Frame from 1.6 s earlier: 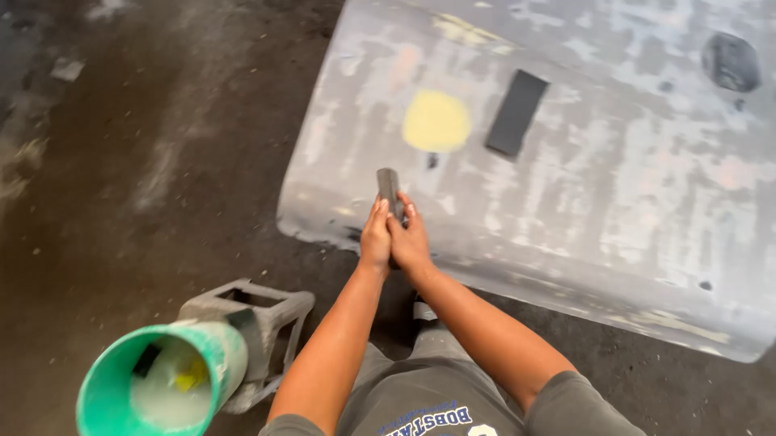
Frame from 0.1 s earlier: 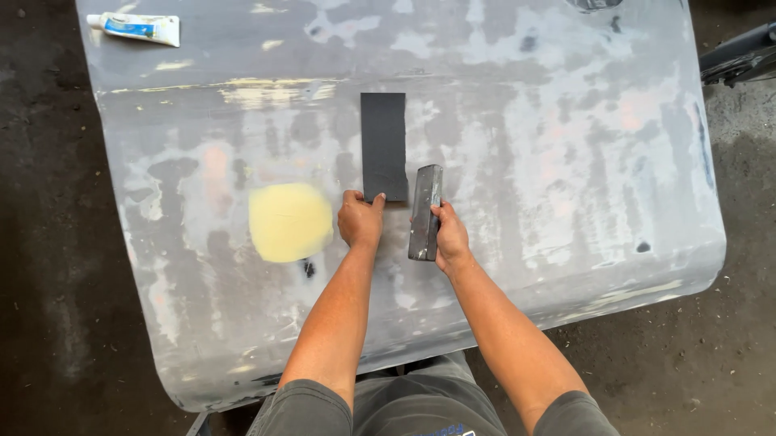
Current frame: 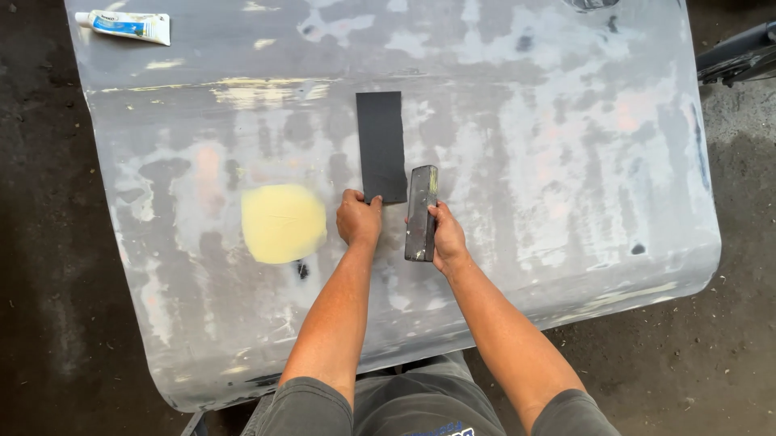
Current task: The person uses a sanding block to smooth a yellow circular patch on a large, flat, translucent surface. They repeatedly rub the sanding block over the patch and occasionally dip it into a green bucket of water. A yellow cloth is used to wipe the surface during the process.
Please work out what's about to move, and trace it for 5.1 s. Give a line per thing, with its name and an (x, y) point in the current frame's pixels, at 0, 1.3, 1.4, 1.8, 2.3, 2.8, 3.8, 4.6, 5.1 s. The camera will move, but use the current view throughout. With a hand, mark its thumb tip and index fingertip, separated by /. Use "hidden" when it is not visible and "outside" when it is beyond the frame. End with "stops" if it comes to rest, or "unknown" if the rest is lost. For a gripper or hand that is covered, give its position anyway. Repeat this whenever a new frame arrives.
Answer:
dark rectangular sanding block: (421, 213) hidden hidden hidden hidden hidden (387, 225) (365, 239) (371, 253)
black sandpaper sheet: (381, 147) (408, 216) (408, 216) (403, 219) (397, 235) (391, 244) (374, 232) (344, 218) (346, 235)
left hand: (378, 200)/(361, 200) (415, 245)/(386, 221) (420, 246)/(386, 221) (414, 248)/(380, 223) (409, 264)/(377, 237) (400, 268)/(372, 248) (388, 277)/(407, 273) (332, 231)/(354, 221) (336, 251)/(354, 244)
right hand: (433, 208)/(423, 197) (426, 209)/(409, 211) (425, 208)/(408, 210) (419, 210)/(404, 212) (410, 226)/(400, 230) (403, 220)/(369, 231) (377, 235)/(388, 208) (358, 262)/(361, 224) (371, 273)/(361, 244)

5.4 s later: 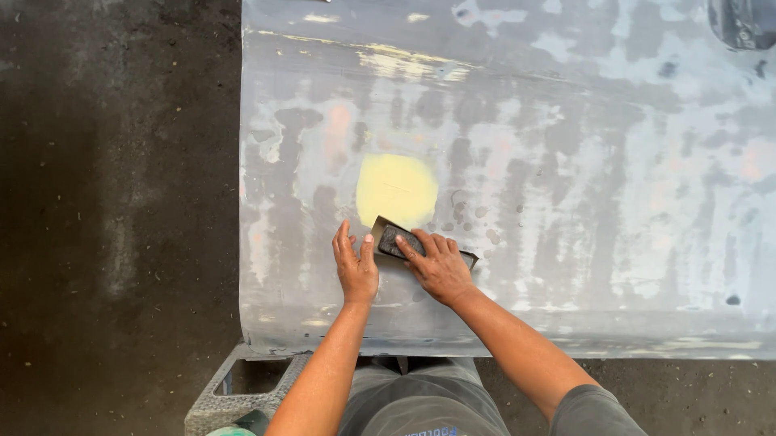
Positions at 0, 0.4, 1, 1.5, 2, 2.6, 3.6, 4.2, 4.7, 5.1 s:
dark rectangular sanding block: (410, 246) (403, 163) (412, 186) (415, 170) (426, 172) (405, 218) (412, 196) (424, 235) (422, 225) (419, 149)
black sandpaper sheet: (384, 231) (381, 149) (394, 165) (398, 148) (412, 148) (388, 202) (394, 177) (405, 219) (404, 208) (399, 128)
left hand: (369, 237)/(346, 221) (374, 251)/(361, 227) (362, 243)/(354, 218) (362, 243)/(354, 219) (365, 249)/(356, 225) (365, 251)/(354, 222) (399, 269)/(388, 240) (406, 264)/(395, 235) (402, 265)/(392, 237) (404, 269)/(395, 241)
right hand: (409, 264)/(397, 237) (404, 188)/(397, 156) (410, 206)/(409, 170) (411, 191)/(414, 155) (423, 190)/(430, 155) (412, 242)/(406, 209) (415, 215)/(412, 180) (425, 251)/(422, 218) (426, 247)/(421, 215) (415, 172)/(416, 137)

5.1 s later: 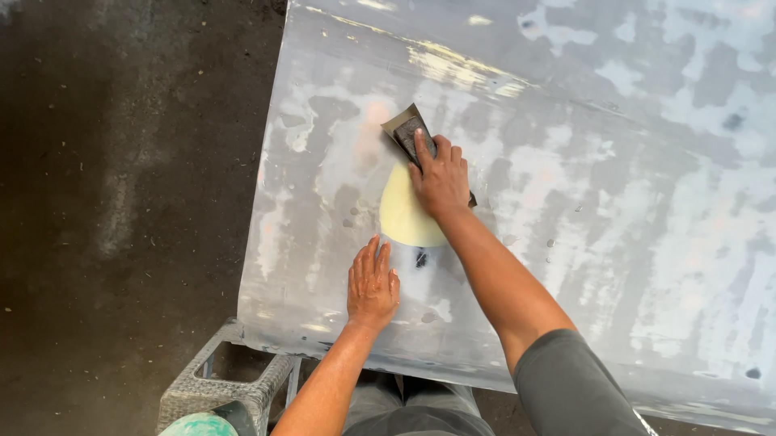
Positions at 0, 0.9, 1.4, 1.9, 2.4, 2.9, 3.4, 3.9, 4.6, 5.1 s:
dark rectangular sanding block: (421, 148) (425, 235) (423, 236) (429, 234) (419, 235) (404, 247) (437, 252) (426, 219) (392, 138) (389, 145)
black sandpaper sheet: (403, 122) (406, 217) (403, 215) (413, 213) (403, 213) (460, 244) (477, 236) (447, 195) (412, 112) (409, 122)
left hand: (391, 271)/(384, 241) (389, 269)/(382, 241) (387, 268)/(380, 239) (388, 266)/(379, 238) (389, 265)/(379, 239) (395, 254)/(379, 205) (425, 276)/(432, 242) (409, 243)/(423, 215) (400, 173)/(393, 136) (394, 184)/(388, 149)
right hand: (413, 171)/(420, 135) (424, 257)/(423, 224) (421, 257)/(421, 222) (425, 263)/(429, 226) (419, 260)/(420, 226) (405, 262)/(389, 230) (442, 276)/(438, 244) (442, 258)/(461, 212) (450, 219)/(459, 186) (461, 218)/(465, 186)

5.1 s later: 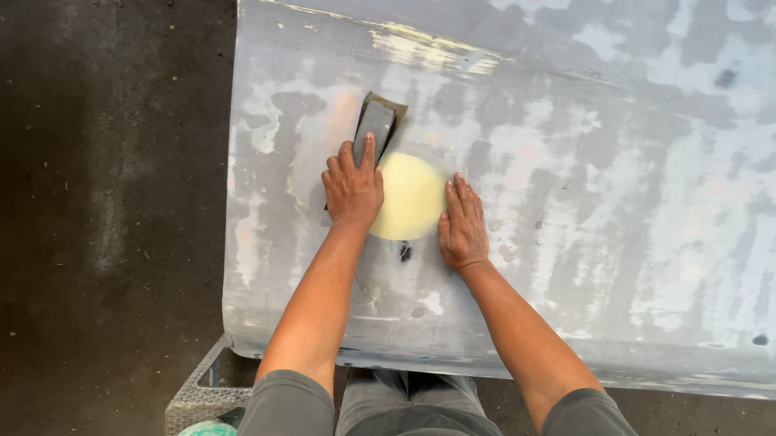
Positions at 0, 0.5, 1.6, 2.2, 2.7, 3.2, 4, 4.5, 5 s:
dark rectangular sanding block: (370, 139) (359, 149) (388, 140) (407, 149) (427, 157) (405, 140) (412, 257) (412, 231) (405, 206)
black sandpaper sheet: (389, 114) (376, 124) (405, 114) (423, 123) (448, 132) (426, 117) (433, 237) (435, 206) (428, 180)
left hand: (377, 180)/(368, 143) (366, 184)/(356, 148) (398, 180)/(386, 143) (413, 186)/(404, 148) (430, 196)/(429, 159) (407, 179)/(404, 142) (409, 291)/(412, 257) (411, 265)/(410, 230) (407, 237)/(402, 202)
right hand: (447, 213)/(450, 180) (445, 216)/(448, 183) (445, 216)/(461, 181) (460, 216)/(476, 180) (503, 204)/(500, 181) (522, 194)/(497, 179) (496, 196)/(491, 178) (459, 208)/(475, 181) (449, 211)/(465, 185)

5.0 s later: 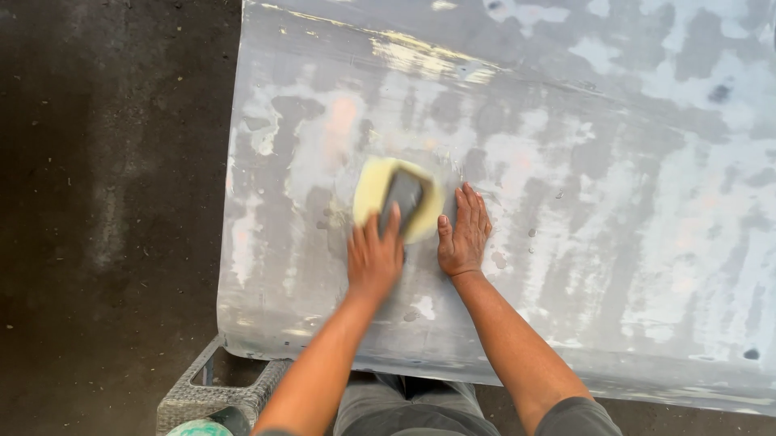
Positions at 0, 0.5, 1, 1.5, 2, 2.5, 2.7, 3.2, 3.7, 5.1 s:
dark rectangular sanding block: (398, 210) (386, 183) (392, 147) (378, 139) (377, 154) (361, 165) (370, 196) (359, 183) (379, 164) (379, 206)
black sandpaper sheet: (421, 184) (405, 155) (409, 122) (399, 114) (397, 131) (380, 140) (389, 171) (376, 158) (396, 139) (355, 181)
left hand: (399, 241)/(394, 205) (390, 216)/(382, 179) (400, 185)/(389, 146) (385, 174)/(375, 136) (384, 191)/(375, 153) (370, 200)/(359, 163) (376, 232)/(367, 196) (367, 220)/(355, 183) (385, 200)/(375, 163) (367, 271)/(354, 242)
right hand: (441, 216)/(458, 190) (438, 220)/(454, 193) (439, 222)/(456, 198) (441, 222)/(454, 197) (441, 227)/(454, 201) (440, 228)/(452, 201) (442, 227)/(453, 202) (445, 228)/(456, 204) (448, 229)/(465, 201) (386, 229)/(384, 202)

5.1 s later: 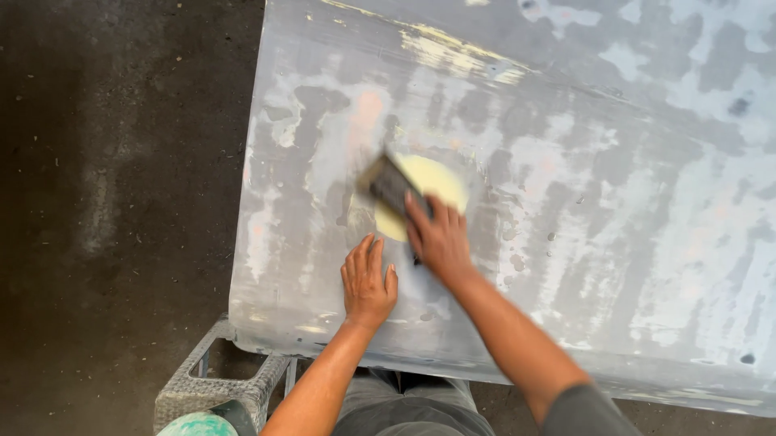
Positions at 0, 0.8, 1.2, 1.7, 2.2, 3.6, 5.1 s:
dark rectangular sanding block: (404, 200) (405, 199) (403, 149) (441, 146) (491, 141) (406, 213) (422, 246)
black sandpaper sheet: (380, 174) (385, 169) (383, 123) (427, 111) (484, 103) (379, 191) (399, 221)
left hand: (391, 267)/(377, 237) (378, 244)/(372, 220) (382, 244)/(374, 220) (388, 247)/(379, 219) (391, 249)/(386, 223) (385, 254)/(371, 230) (396, 262)/(379, 237)
right hand: (411, 224)/(409, 197) (408, 229)/(410, 195) (407, 183)/(408, 150) (434, 181)/(445, 149) (476, 173)/(495, 143) (420, 240)/(413, 209) (426, 269)/(426, 239)

